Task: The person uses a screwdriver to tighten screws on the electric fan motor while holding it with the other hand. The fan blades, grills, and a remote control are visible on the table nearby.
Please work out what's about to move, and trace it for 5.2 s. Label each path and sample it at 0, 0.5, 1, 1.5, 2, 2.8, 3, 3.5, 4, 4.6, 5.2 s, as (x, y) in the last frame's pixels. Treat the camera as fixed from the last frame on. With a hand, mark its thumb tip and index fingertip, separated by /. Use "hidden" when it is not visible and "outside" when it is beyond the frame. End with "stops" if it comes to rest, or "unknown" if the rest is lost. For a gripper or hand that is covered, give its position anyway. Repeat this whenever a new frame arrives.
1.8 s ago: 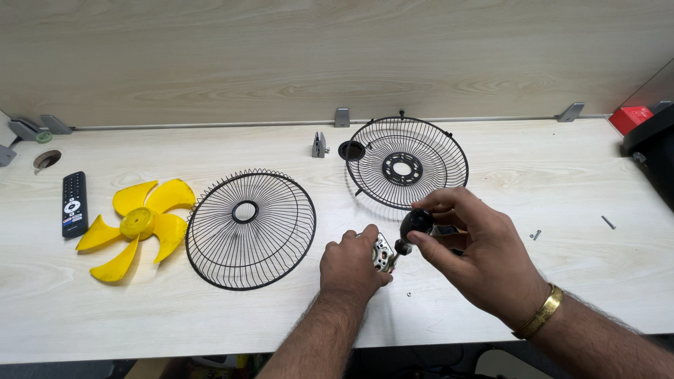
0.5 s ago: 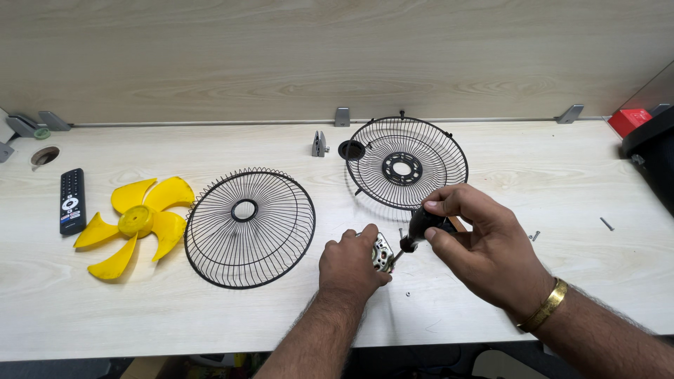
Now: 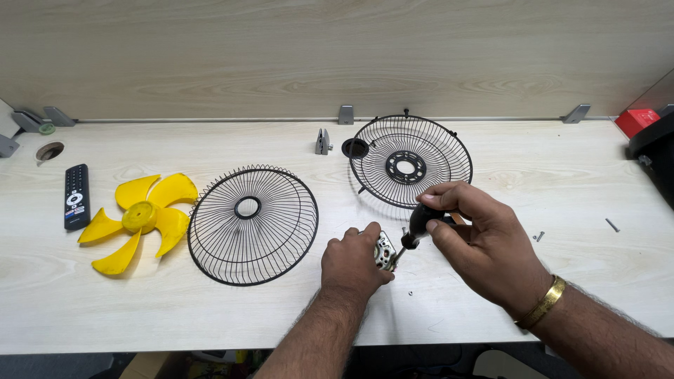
black-handled screwdriver: (415, 233) (415, 233) (414, 235) (413, 234) (418, 228) (413, 233) (414, 234) (414, 236) (415, 233) (418, 233) (429, 221)
right hand: (428, 226)/(426, 212) (430, 228)/(431, 209) (416, 235)/(431, 220) (416, 231)/(429, 219) (433, 221)/(435, 197) (424, 231)/(430, 215) (421, 233)/(432, 218) (422, 238)/(433, 223) (426, 233)/(433, 217) (424, 237)/(438, 220) (448, 217)/(459, 195)

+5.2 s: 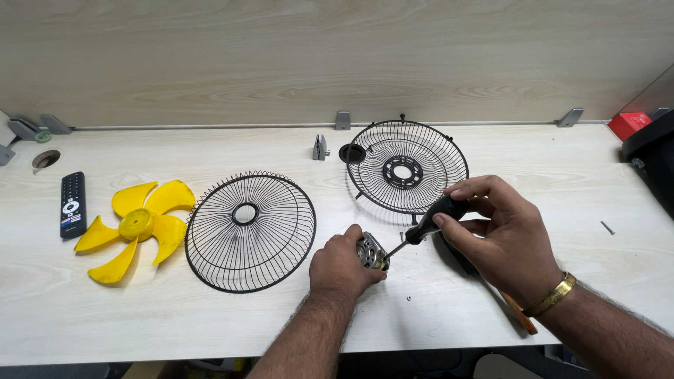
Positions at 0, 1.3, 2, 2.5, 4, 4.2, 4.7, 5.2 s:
small metal fan motor: (370, 253) (370, 254) (370, 254) (372, 253) (387, 256) stops
black-handled screwdriver: (424, 226) (456, 223) (486, 249) (465, 317) (457, 321) (454, 318) (450, 298) (452, 298)
long metal screw: (383, 260) (383, 260) hidden hidden (399, 266) (397, 264) (399, 263) (402, 268)
left hand: (385, 282)/(359, 246) (386, 282)/(359, 246) (385, 282)/(359, 247) (387, 277)/(358, 246) (403, 280)/(377, 253) (405, 281)/(377, 255) stops
right hand: (443, 222)/(453, 199) (498, 201)/(512, 192) (486, 202)/(476, 193) (400, 279)/(410, 263) (400, 266)/(411, 278) (401, 261)/(413, 279) (405, 267)/(408, 264) (408, 269)/(410, 260)

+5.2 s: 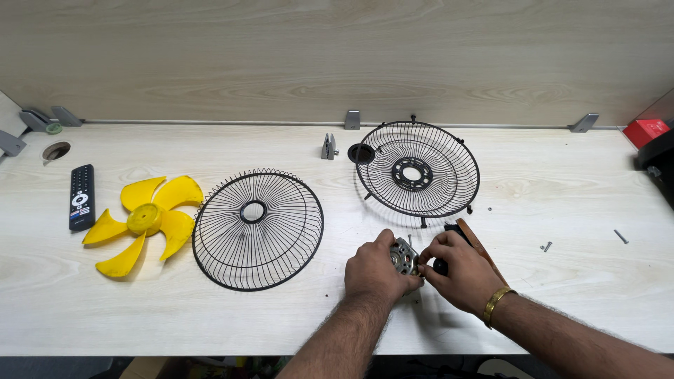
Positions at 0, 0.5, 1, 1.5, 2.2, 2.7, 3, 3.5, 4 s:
small metal fan motor: (401, 259) (406, 262) (406, 260) (406, 262) (409, 265) (410, 269) (412, 274) (415, 282) (410, 281)
black-handled screwdriver: (465, 300) (491, 299) (490, 319) (512, 315) (487, 322) (491, 328) (492, 326) (480, 305) (479, 294)
long metal screw: (419, 268) (437, 246) (452, 284) (449, 273) (445, 262) stops
left hand: (421, 286)/(391, 251) (424, 289)/(392, 253) (424, 286)/(392, 252) (424, 291)/(391, 252) (426, 296)/(397, 256) (423, 302)/(397, 258) (418, 311)/(396, 252) (412, 317)/(405, 256) (395, 308)/(418, 264)
right hand: (421, 270)/(423, 261) (434, 254)/(440, 257) (451, 303)/(454, 303) (457, 300)/(448, 285) (470, 329)/(452, 286) (483, 340)/(449, 290) (484, 338)/(453, 293) (448, 298)/(426, 261) (432, 290)/(425, 273)

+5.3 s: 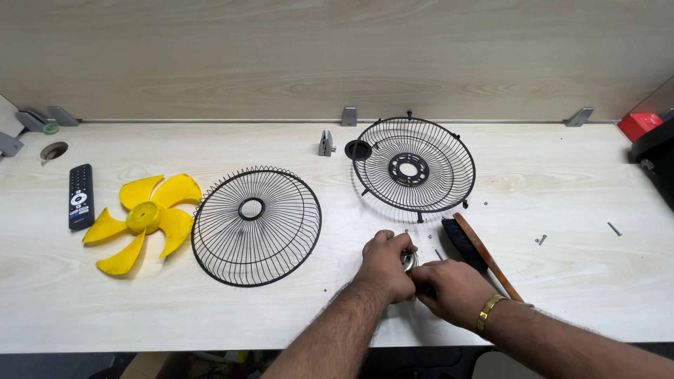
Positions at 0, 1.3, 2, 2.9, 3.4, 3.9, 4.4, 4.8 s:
black-handled screwdriver: (469, 297) (459, 253) (482, 231) (478, 228) stops
left hand: (414, 298)/(412, 253) (414, 280)/(404, 239) (419, 285)/(417, 240) stops
right hand: (419, 296)/(421, 294) (451, 277)/(445, 246) (493, 237)/(500, 197) (489, 235)/(496, 194) stops

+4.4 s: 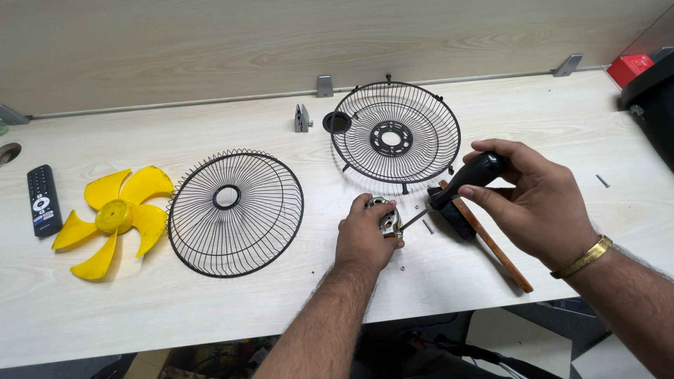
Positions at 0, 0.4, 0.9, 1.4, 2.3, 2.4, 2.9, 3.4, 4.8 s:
black-handled screwdriver: (454, 191) (454, 190) (452, 191) (429, 193) (422, 188) (422, 188) (413, 195) (412, 197) (432, 207)
right hand: (467, 193)/(472, 150) (469, 192)/(474, 150) (465, 193)/(468, 149) (436, 194)/(432, 153) (425, 185)/(433, 156) (423, 187)/(430, 150) (414, 189)/(414, 160) (416, 192)/(405, 163) (457, 192)/(452, 173)

